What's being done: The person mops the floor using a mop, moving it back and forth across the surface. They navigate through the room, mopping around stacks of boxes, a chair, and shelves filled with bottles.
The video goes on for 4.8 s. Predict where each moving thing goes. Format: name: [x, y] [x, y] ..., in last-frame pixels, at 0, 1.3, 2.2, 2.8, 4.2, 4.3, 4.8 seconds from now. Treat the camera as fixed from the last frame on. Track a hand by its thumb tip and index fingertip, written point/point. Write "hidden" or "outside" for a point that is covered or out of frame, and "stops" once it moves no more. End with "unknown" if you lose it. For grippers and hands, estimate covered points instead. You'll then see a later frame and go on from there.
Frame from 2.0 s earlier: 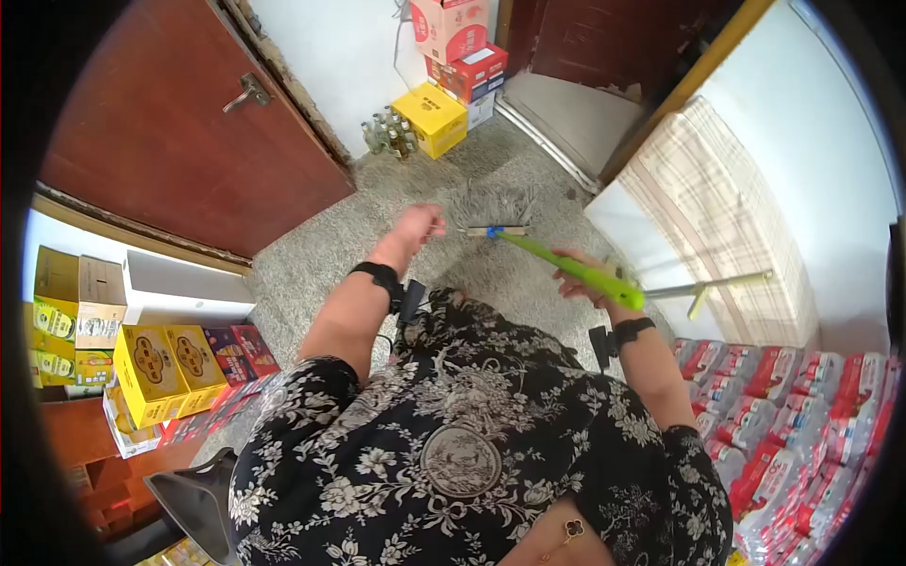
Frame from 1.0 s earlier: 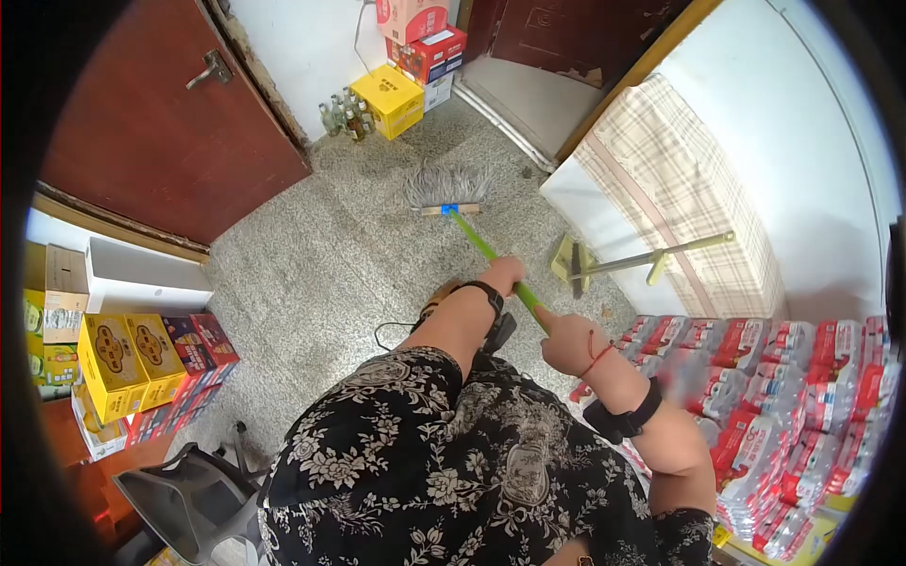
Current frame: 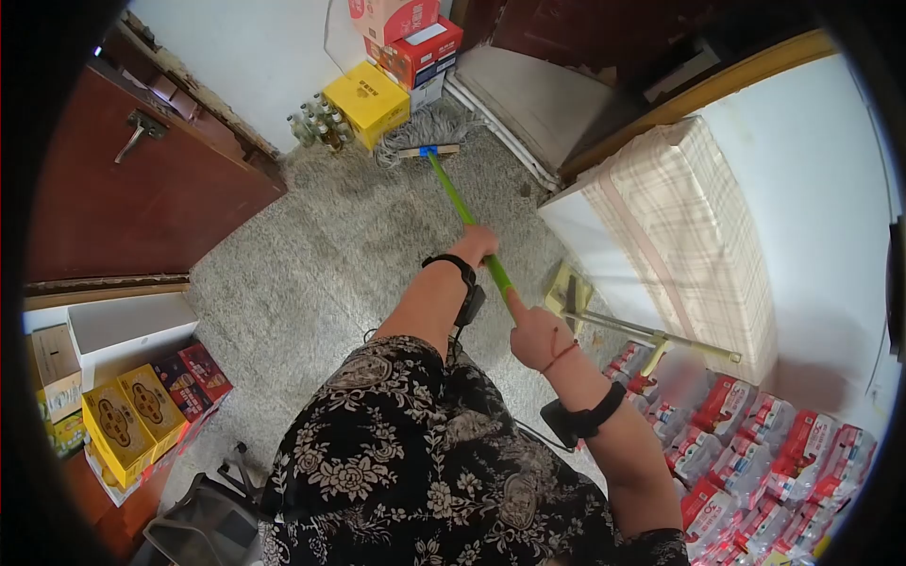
green-handled string mop: [453, 192] [466, 356] [474, 323] [489, 457] [496, 408] [493, 439] [476, 512]
left hand: [488, 249]/[484, 258] [507, 387]/[504, 389] [502, 369]/[495, 374] [520, 486]/[511, 484] [501, 454]/[501, 451] [499, 476]/[494, 472] [492, 528]/[483, 525]
right hand: [524, 328]/[517, 291] [535, 496]/[532, 468] [526, 468]/[536, 436] [521, 565]/[531, 547] [506, 540]/[519, 520] [500, 555]/[513, 537] outside

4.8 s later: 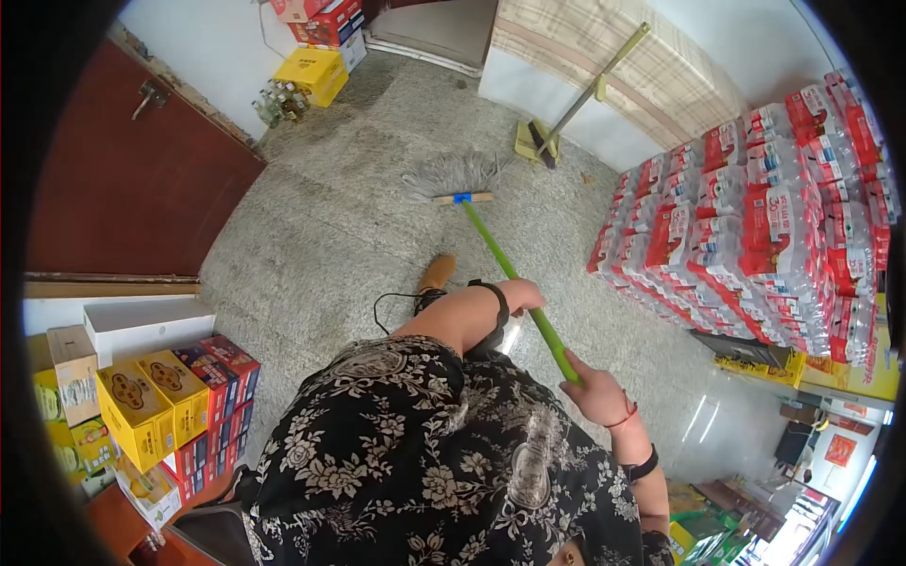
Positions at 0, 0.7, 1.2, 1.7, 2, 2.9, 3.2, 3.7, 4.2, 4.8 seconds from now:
green-handled string mop: [491, 243] [467, 115] [473, 111] [503, 250] [504, 275] [463, 107] [477, 147] [520, 296] [499, 247] [455, 108]
left hand: [538, 303]/[527, 309] [504, 167]/[497, 173] [509, 174]/[506, 179] [554, 323]/[533, 324] [564, 343]/[542, 345] [499, 157]/[485, 157] [526, 210]/[512, 215] [578, 367]/[558, 366] [553, 314]/[537, 318] [481, 164]/[481, 172]
right hand: [565, 388]/[571, 354] [522, 196]/[525, 175] [525, 203]/[530, 182] [573, 399]/[577, 367] [577, 417]/[581, 385] [513, 184]/[517, 162] [548, 255]/[548, 228] [598, 435]/[600, 405] [571, 381]/[573, 353] [472, 182]/[477, 185]

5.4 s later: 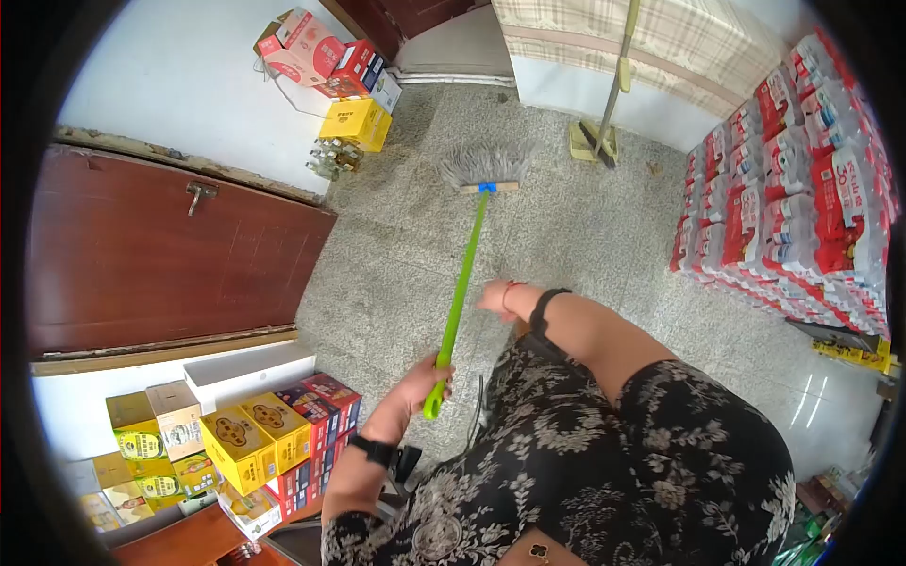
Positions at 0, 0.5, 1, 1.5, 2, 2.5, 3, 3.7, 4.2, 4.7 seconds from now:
green-handled string mop: [471, 250] [505, 353] [576, 396] [667, 286] [692, 231] [650, 319] [606, 404] [696, 273] [705, 234] [657, 345]
left hand: [453, 369]/[453, 362] [444, 501]/[445, 475] [497, 506]/[502, 486] [632, 401]/[628, 388] [682, 327]/[676, 324] [588, 460]/[582, 437] [537, 535]/[534, 514] [672, 391]/[666, 378] [714, 327]/[705, 318] [604, 488]/[600, 468]
right hand: [477, 307]/[491, 305] [469, 391]/[477, 389] [533, 405]/[534, 411] [621, 306]/[628, 303] [648, 260]/[652, 260] [585, 364]/[588, 365] [546, 442]/[553, 448] [648, 305]/[650, 307] [660, 259]/[662, 258] [599, 396]/[603, 390]

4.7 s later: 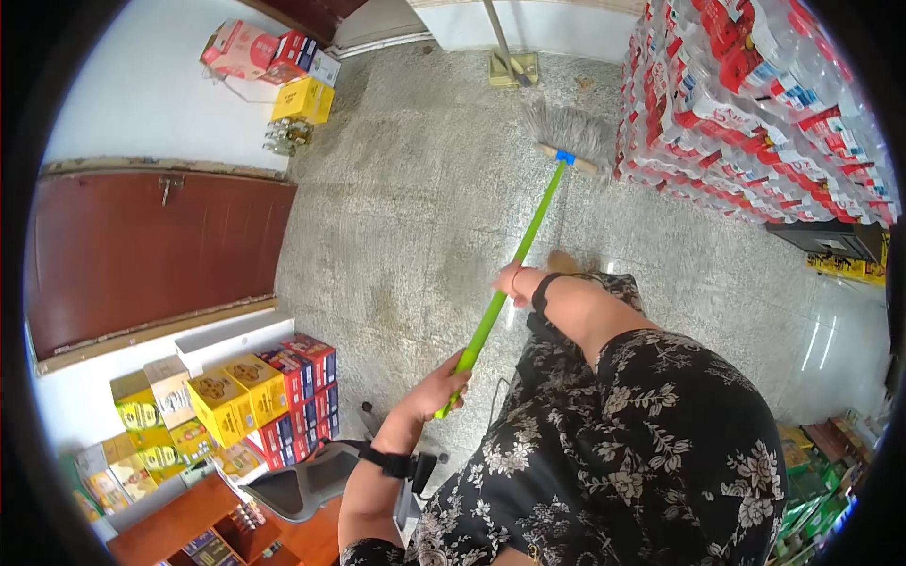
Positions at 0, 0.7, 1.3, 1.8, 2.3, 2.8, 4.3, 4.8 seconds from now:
green-handled string mop: [539, 216] [507, 336] [580, 160] [584, 137] [524, 312] [478, 399] [405, 304] [420, 393]
left hand: [469, 376]/[473, 356] [442, 485]/[439, 460] [543, 290]/[540, 279] [569, 243]/[564, 236] [482, 480]/[478, 458] [478, 538]/[476, 519] [413, 443]/[416, 428] [464, 520]/[464, 503]
right hand: [498, 290]/[508, 286] [468, 394]/[488, 394] [534, 218]/[551, 226] [551, 193]/[562, 201] [488, 378]/[509, 378] [473, 455]/[493, 445] [417, 379]/[433, 377] [447, 460]/[468, 447]

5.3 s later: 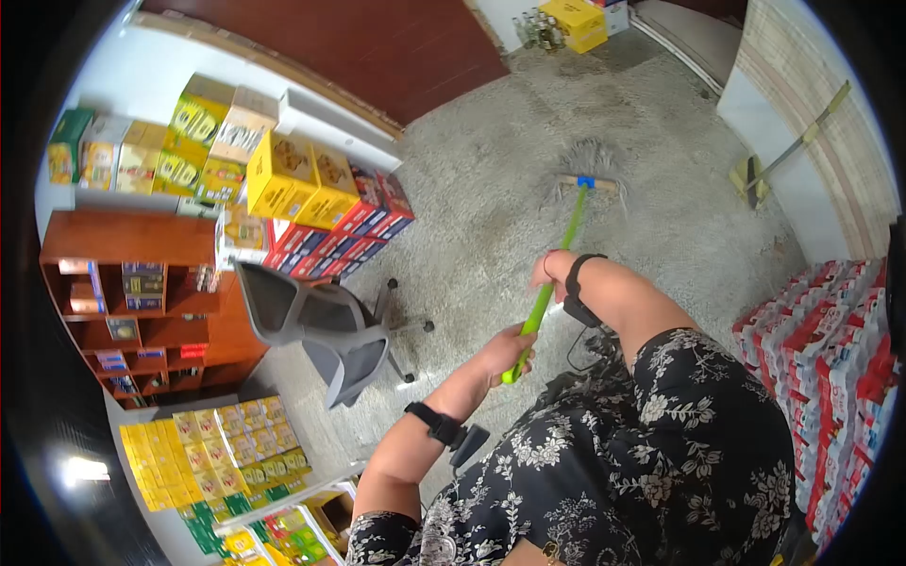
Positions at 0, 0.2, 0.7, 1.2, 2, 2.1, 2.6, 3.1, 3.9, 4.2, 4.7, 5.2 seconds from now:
green-handled string mop: [572, 229] [594, 146] [595, 104] [565, 209] [534, 246] [534, 199] [526, 86] [518, 90] [484, 286] [470, 265] [428, 148] [407, 120]
left hand: [536, 336]/[540, 331] [578, 228]/[578, 233] [589, 166]/[589, 173] [515, 341]/[518, 334] [508, 367]/[513, 359] [516, 299]/[521, 298] [526, 137]/[528, 144] [517, 147]/[520, 156] [489, 428]/[494, 420] [476, 385]/[483, 380] [437, 196]/[444, 202] [412, 151]/[418, 157]
right hand: [531, 287]/[549, 288] [571, 203]/[575, 206] [582, 155]/[582, 161] [518, 300]/[538, 303] [509, 319]/[533, 323] [516, 261]/[531, 267] [524, 133]/[530, 141] [508, 142]/[521, 144] [485, 374]/[505, 373] [477, 341]/[491, 340] [452, 201]/[457, 205] [423, 156]/[430, 159]

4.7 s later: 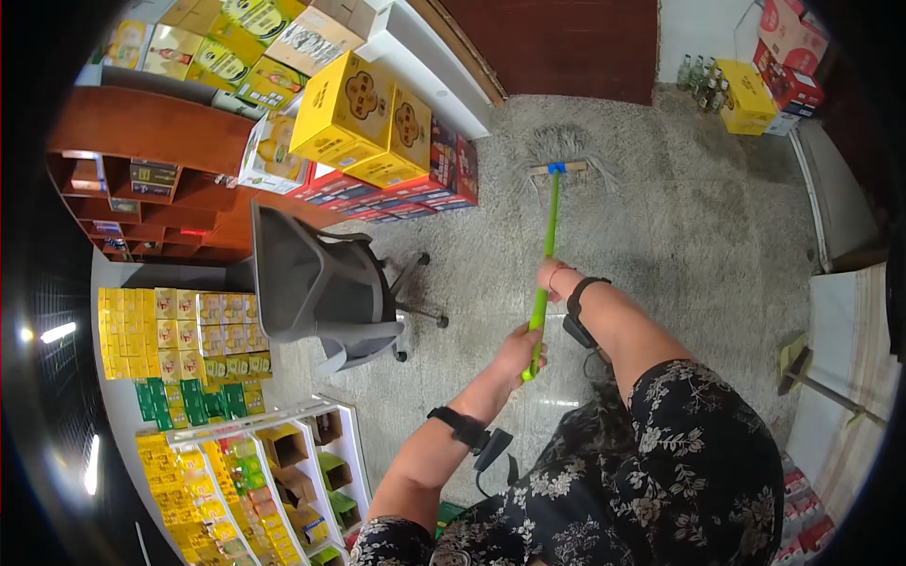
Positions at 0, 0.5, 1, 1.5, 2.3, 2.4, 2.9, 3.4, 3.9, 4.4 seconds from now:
green-handled string mop: [552, 216] [541, 153] [537, 209] [520, 386] [508, 267] [506, 229] [496, 171] [495, 256] [496, 435] [494, 407]
left hand: [542, 328]/[544, 328] [537, 229]/[539, 236] [520, 337]/[523, 336] [488, 523]/[491, 512] [492, 393]/[497, 388] [494, 348]/[498, 346] [481, 260]/[487, 266] [471, 387]/[477, 384] [480, 555]/[484, 544] [480, 521]/[485, 515]
right hand: [542, 282]/[545, 287] [536, 204]/[540, 208] [520, 293]/[533, 287] [495, 466]/[517, 459] [490, 351]/[506, 347] [492, 307]/[505, 307] [490, 233]/[498, 240] [478, 334]/[497, 341] [485, 506]/[507, 498] [478, 474]/[501, 470]

